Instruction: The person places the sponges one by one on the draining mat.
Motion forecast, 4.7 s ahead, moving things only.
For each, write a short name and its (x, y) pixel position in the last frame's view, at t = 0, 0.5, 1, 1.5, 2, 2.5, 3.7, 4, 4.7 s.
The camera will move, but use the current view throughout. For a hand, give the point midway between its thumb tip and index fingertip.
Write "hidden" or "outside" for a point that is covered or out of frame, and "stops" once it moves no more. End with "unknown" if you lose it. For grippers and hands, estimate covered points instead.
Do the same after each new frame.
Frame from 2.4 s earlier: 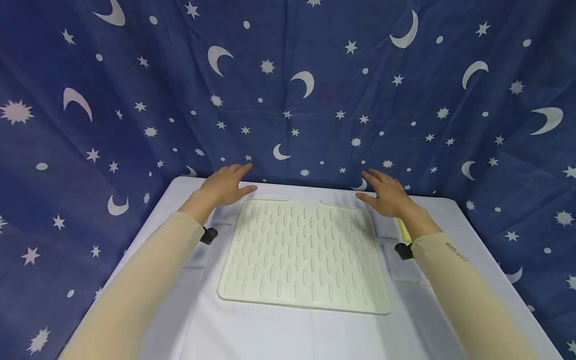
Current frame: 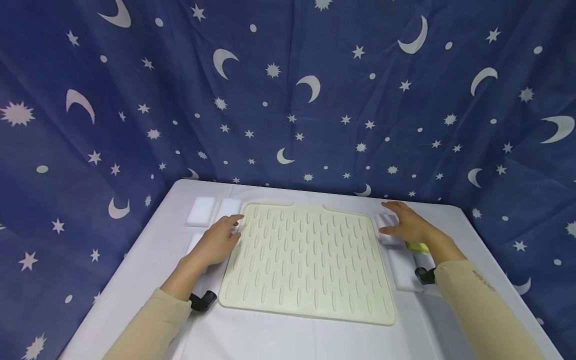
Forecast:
white rectangular sponge: (389, 228) (389, 228) (389, 228) (388, 231) (387, 231) (388, 230) (379, 228) (374, 228) (363, 228)
left hand: (241, 223) (239, 232) (237, 239) stops
right hand: (379, 216) (380, 225) (380, 229) (380, 230) (381, 231) (381, 229) (372, 228) (368, 228) (357, 227)

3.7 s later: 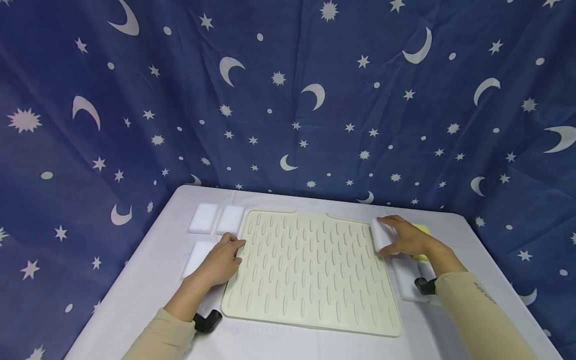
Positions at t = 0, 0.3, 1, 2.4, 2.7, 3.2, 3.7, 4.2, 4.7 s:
white rectangular sponge: (383, 235) (378, 235) (368, 235) stops
right hand: (376, 235) (372, 235) (361, 234) (355, 237) (354, 237) (355, 236) (360, 235) (372, 239) (384, 247)

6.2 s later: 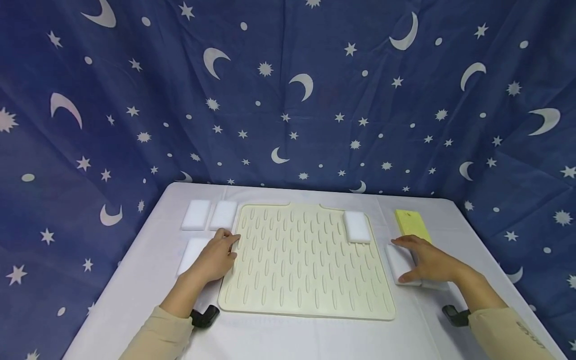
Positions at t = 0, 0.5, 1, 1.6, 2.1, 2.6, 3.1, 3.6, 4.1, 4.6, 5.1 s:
white rectangular sponge: (403, 265) (402, 265) (401, 265) (400, 262) (398, 261) (394, 260) (388, 261) (382, 263) (375, 262) (370, 263) (368, 262)
right hand: (392, 260) (392, 263) (391, 264) (391, 262) (389, 261) (385, 260) (381, 262) (373, 263) (366, 263) (361, 263) (359, 263)

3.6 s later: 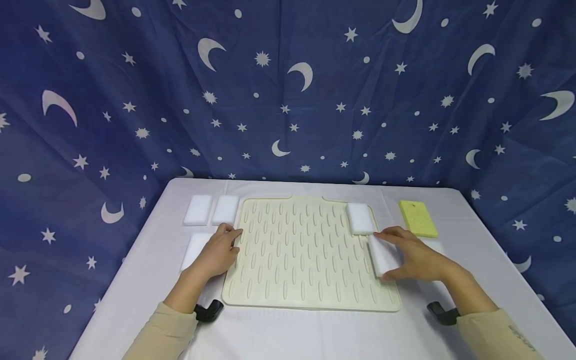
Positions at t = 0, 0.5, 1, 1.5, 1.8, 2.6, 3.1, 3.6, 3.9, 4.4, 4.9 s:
white rectangular sponge: (385, 256) (378, 256) (373, 257) stops
right hand: (377, 256) (369, 256) (364, 257) (362, 256) (361, 257) (360, 257) (360, 257) (361, 257) (362, 257) (367, 254) (380, 249)

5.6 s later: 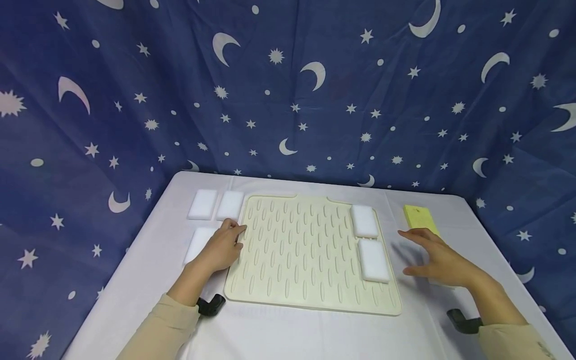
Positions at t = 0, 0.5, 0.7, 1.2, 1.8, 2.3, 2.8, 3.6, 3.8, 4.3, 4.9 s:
white rectangular sponge: (438, 265) (438, 265) (438, 265) (438, 265) (438, 265) (438, 265) (437, 267) (436, 265) (435, 264) (429, 256) (420, 247)
right hand: (398, 251) (407, 255) (410, 257) (417, 261) (425, 263) (429, 264) (427, 265) (427, 263) (425, 262) (419, 257) (407, 248)

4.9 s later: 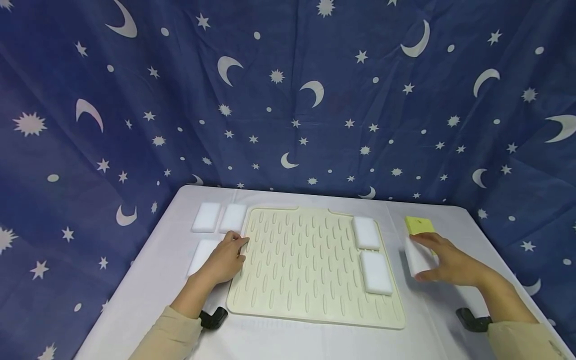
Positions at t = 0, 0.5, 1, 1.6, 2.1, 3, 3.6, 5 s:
white rectangular sponge: (420, 256) (409, 248) (392, 240) (378, 235) (367, 232) (352, 228) (346, 228) (339, 229)
right hand: (409, 257) (397, 249) (382, 239) (368, 234) (358, 231) (343, 227) (338, 226) (330, 227)

